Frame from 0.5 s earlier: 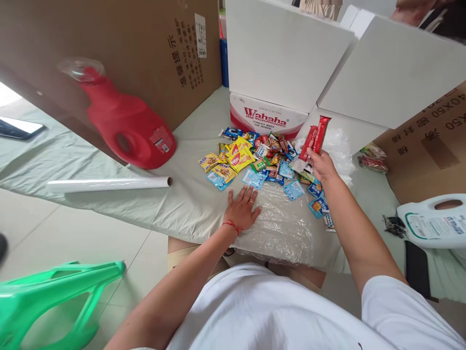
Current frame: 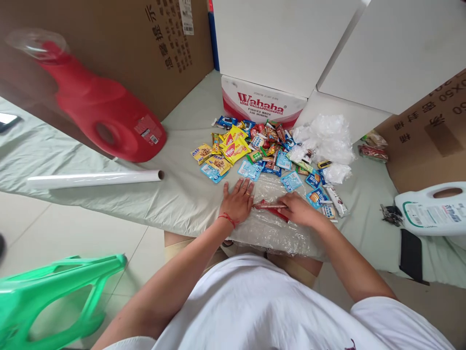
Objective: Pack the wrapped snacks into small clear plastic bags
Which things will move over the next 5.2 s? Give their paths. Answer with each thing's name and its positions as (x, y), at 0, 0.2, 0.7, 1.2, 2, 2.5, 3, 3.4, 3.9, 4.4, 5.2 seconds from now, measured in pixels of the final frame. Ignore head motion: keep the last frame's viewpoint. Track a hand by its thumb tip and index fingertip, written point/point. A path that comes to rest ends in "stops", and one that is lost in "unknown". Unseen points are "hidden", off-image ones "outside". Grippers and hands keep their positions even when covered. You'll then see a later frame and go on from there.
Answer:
short red snack packet: hidden hidden hidden hidden hidden (253, 133) (254, 135) (272, 192) (269, 202) stops
clear plastic film sheet: (271, 221) (271, 221) (271, 221) (271, 221) (271, 221) (271, 221) (271, 221) (271, 221) (271, 221) (279, 232) (283, 242)
right hand: (279, 211)/(279, 209) (277, 206)/(275, 201) (273, 216)/(273, 207) (270, 216)/(267, 207) (260, 144)/(268, 138) (249, 143)/(257, 142) (253, 147)/(258, 142) (284, 199)/(279, 197) (273, 201)/(268, 196) (270, 187)/(268, 186) (271, 214)/(258, 209)

